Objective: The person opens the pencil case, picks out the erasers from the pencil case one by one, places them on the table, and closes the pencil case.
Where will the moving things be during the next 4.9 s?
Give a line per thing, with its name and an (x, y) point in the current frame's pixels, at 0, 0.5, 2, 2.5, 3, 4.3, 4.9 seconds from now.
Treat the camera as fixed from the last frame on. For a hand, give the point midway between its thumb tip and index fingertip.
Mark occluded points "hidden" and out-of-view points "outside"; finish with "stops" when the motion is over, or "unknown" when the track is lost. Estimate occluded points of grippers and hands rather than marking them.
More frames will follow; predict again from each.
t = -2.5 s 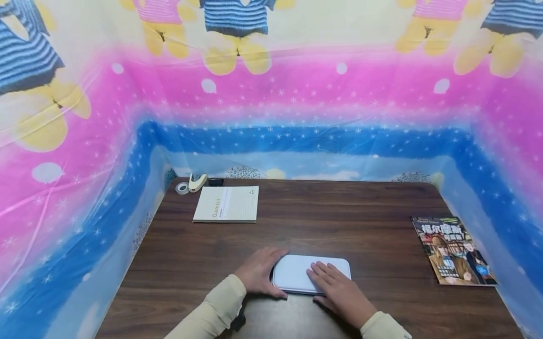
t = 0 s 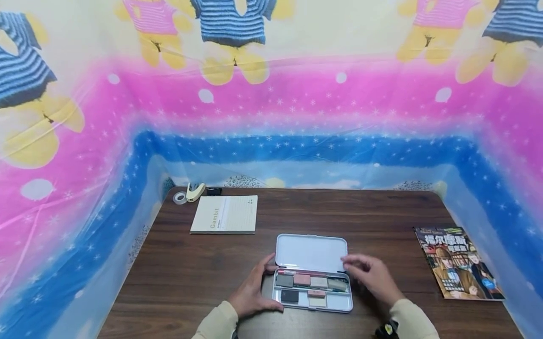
light gray-green eraser: (337, 283) (336, 284) (359, 221) stops
off-white eraser: (318, 282) (318, 282) (318, 282) (318, 282) (318, 282) (347, 251) (378, 223)
right hand: (334, 257) (334, 281) (355, 218) (356, 216) (323, 260) (343, 248) (371, 221)

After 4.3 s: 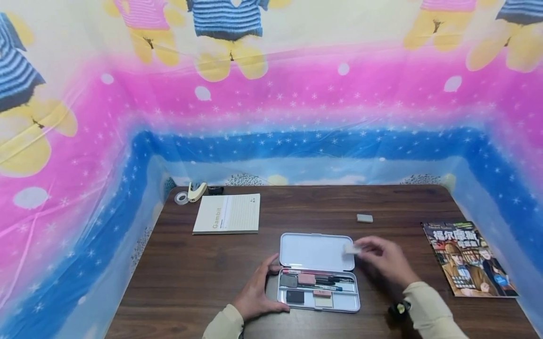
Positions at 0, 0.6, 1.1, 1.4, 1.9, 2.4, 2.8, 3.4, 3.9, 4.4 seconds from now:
off-white eraser: (352, 250) (384, 220) stops
pink eraser: (306, 279) (306, 279) (306, 279) (306, 279) (306, 279) (306, 278) (306, 277) (364, 227) (367, 232) (367, 231)
right hand: (348, 247) (377, 218) (376, 217) (377, 214) (307, 266) (302, 275) (302, 273) (358, 227) (362, 229) (362, 227)

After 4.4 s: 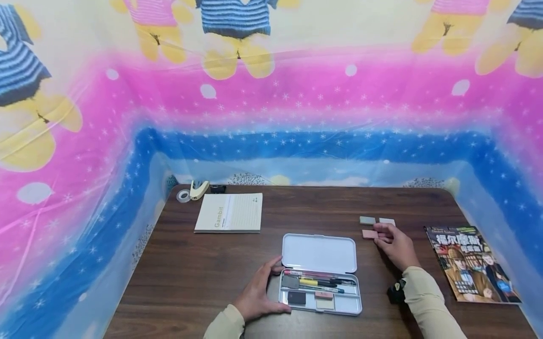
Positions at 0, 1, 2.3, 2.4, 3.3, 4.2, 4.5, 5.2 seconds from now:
dark gray eraser: (290, 282) (290, 282) (380, 230) (389, 230) stops
right hand: (365, 230) (285, 279) (371, 228) (380, 227) (382, 230) (321, 290) stops

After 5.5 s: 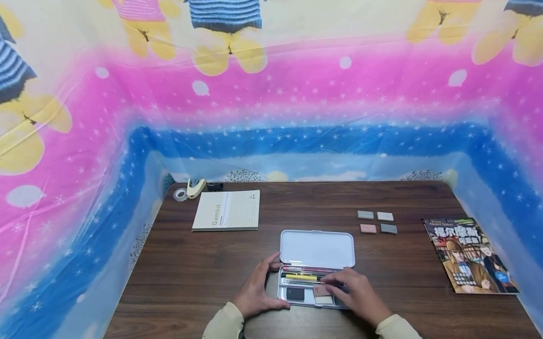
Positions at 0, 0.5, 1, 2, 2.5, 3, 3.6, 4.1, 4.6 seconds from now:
pink printed eraser: (322, 291) (322, 286) (323, 286) (390, 241) stops
black eraser: (295, 294) (295, 294) (295, 294) (295, 294) (295, 294) (295, 294) (295, 294) (296, 293) (362, 243)
right hand: (316, 279) (316, 281) (317, 279) (381, 236) (381, 228) (302, 281) (293, 289) (297, 287) (359, 241)

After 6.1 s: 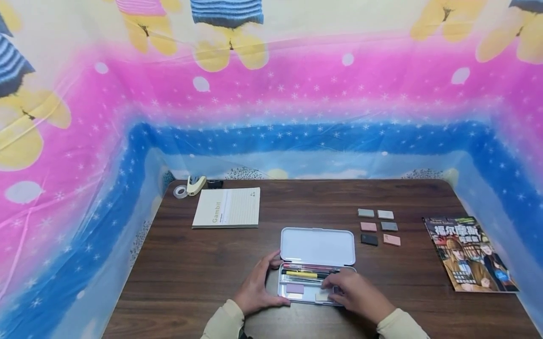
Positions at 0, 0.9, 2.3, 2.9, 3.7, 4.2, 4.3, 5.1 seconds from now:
cream eraser: (322, 296) (322, 289) (394, 252) stops
purple eraser: (294, 288) (294, 288) (294, 288) (294, 288) (293, 290) (293, 291) (293, 291) (339, 264)
right hand: (319, 288) (317, 282) (386, 248) (307, 279) (293, 287) (290, 286) (290, 285) (336, 260)

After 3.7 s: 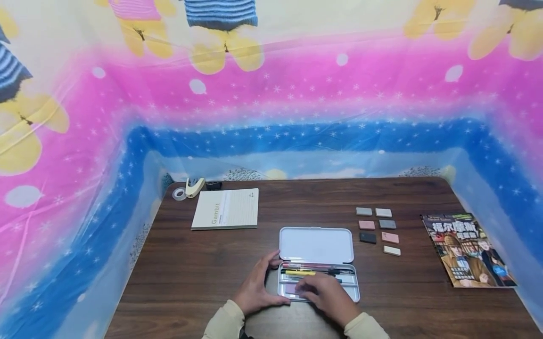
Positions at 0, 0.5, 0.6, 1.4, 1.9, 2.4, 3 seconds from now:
purple eraser: (293, 289) (292, 291) (292, 291) (338, 262) (366, 251) (369, 248) hidden
right hand: (292, 286) (289, 286) (289, 284) (335, 259) (361, 247) (363, 244) (347, 232)

